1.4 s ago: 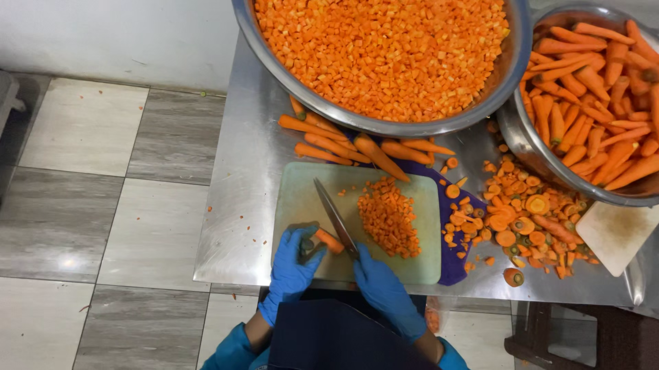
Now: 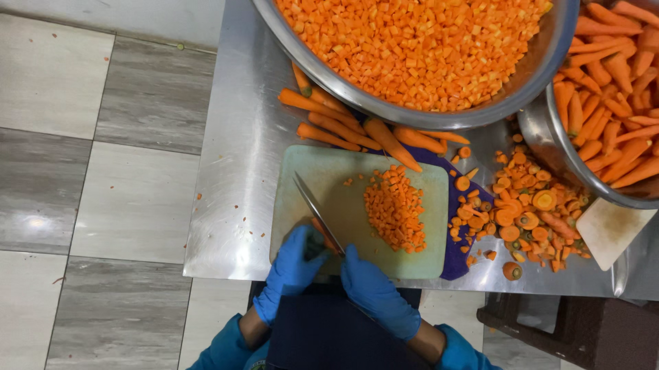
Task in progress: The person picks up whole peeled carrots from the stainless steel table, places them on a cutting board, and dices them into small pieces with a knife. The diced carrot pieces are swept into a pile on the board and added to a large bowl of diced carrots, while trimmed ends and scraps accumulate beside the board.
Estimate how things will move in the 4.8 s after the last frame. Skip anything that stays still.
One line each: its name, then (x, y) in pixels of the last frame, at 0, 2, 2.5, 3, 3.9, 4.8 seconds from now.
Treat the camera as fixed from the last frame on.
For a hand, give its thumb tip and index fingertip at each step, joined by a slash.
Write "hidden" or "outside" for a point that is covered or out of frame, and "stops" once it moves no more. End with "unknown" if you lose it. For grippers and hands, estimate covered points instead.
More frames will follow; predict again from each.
kitchen knife: (318, 214) hidden hidden hidden (327, 219) (352, 219)
short carrot piece: (322, 233) hidden hidden (322, 222) (329, 224) (336, 221)

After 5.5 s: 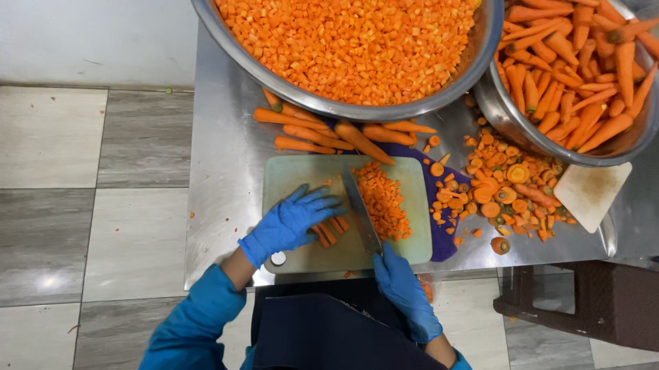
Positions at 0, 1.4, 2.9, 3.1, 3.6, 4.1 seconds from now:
kitchen knife: (361, 210) (320, 210) (299, 213) (309, 211) (357, 216) (362, 227)
left hand: (312, 236)/(338, 207) (320, 247)/(318, 231) (313, 248)/(302, 235) (305, 251)/(287, 234) (283, 214)/(282, 202) (399, 137)/(399, 133)
right hand: (374, 255)/(378, 246) (346, 260)/(353, 241) (328, 260)/(335, 241) (331, 261)/(340, 246) (365, 267)/(370, 246) (375, 270)/(379, 259)

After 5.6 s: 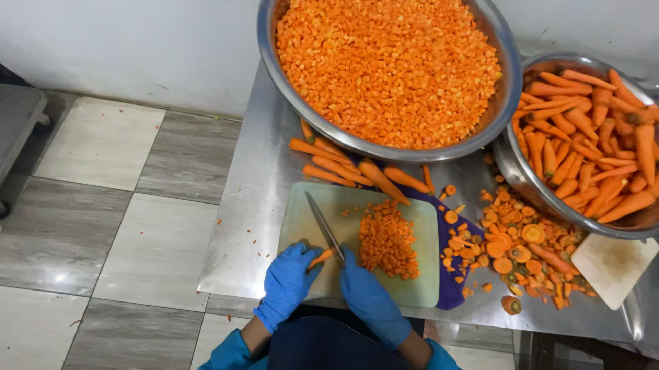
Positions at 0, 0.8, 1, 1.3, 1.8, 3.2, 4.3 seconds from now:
kitchen knife: (325, 226) (435, 228) (349, 236) (337, 233) (336, 235) (452, 266) (340, 230)
whole peeled carrot: (318, 259) (326, 253) (328, 253) (329, 255) (332, 256) (369, 224) (318, 248)
left hand: (321, 267)/(321, 249) (322, 271)/(320, 245) (332, 265)/(329, 241) (334, 266)/(329, 243) (339, 275)/(345, 226) (381, 241)/(384, 221) (329, 258)/(327, 235)
right hand: (340, 267)/(345, 243) (423, 273)/(438, 252) (366, 284)/(374, 262) (352, 288)/(358, 263) (354, 290)/(358, 265) (435, 301)/(440, 290) (357, 280)/(362, 262)

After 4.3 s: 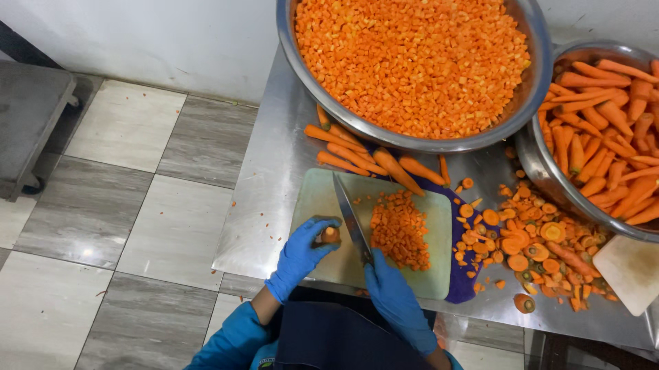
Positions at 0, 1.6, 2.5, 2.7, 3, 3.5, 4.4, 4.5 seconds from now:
kitchen knife: (352, 219) (343, 209) (333, 231) (333, 231) (331, 230) (332, 224) (331, 236) (332, 237)
right hand: (367, 268)/(372, 252) (343, 253)/(344, 245) (352, 283)/(356, 261) (352, 283)/(356, 262) (353, 280)/(355, 260) (349, 268)/(353, 249) (355, 283)/(356, 260) (352, 282)/(356, 266)

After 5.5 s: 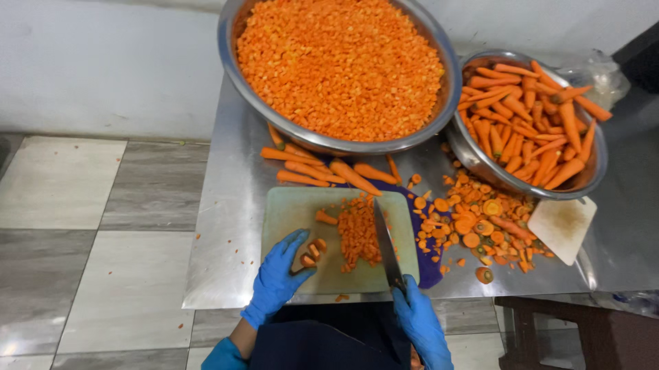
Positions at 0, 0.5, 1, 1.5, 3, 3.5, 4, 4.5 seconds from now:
kitchen knife: (387, 245) (464, 265) (542, 294) (483, 262) (307, 240) (302, 245) (298, 247) (316, 243)
whole peeled carrot: (313, 253) (319, 249) (308, 241) (324, 227) (308, 256) (308, 256) (308, 256) (281, 254)
left hand: (316, 270)/(306, 230) (335, 249)/(332, 232) (335, 235)/(328, 207) (322, 235)/(322, 204) (289, 246)/(308, 214) (284, 250)/(299, 219) (281, 257)/(294, 223) (281, 261)/(283, 238)
right hand: (393, 290)/(398, 283) (459, 305)/(460, 295) (525, 335)/(521, 331) (467, 286)/(471, 274) (326, 278)/(327, 255) (325, 281)/(325, 265) (323, 286)/(323, 265) (324, 279)/(332, 262)

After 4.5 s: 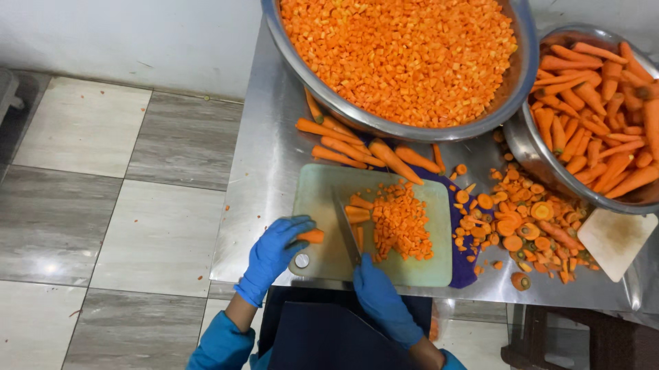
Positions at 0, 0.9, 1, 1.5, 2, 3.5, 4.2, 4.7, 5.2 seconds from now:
kitchen knife: (346, 226) (326, 235) (324, 237) (315, 232) (364, 223) (319, 224) (317, 214) (334, 213) (356, 210)
whole peeled carrot: (311, 236) (322, 238) (323, 238) (322, 238) (324, 240) (324, 244) (326, 239) (335, 242) (332, 241)
left hand: (310, 243)/(315, 220) (295, 235)/(313, 205) (292, 238)/(311, 208) (286, 239)/(304, 210) (317, 248)/(332, 220) (319, 258)/(316, 246) (318, 254)/(314, 244) (334, 234)/(339, 220) (337, 243)/(343, 226)
right hand: (351, 265)/(360, 248) (353, 274)/(353, 253) (353, 276)/(350, 255) (348, 275)/(346, 257) (375, 265)/(377, 256) (342, 266)/(343, 244) (336, 257)/(343, 247) (350, 261)/(354, 249) (361, 253)/(357, 252)

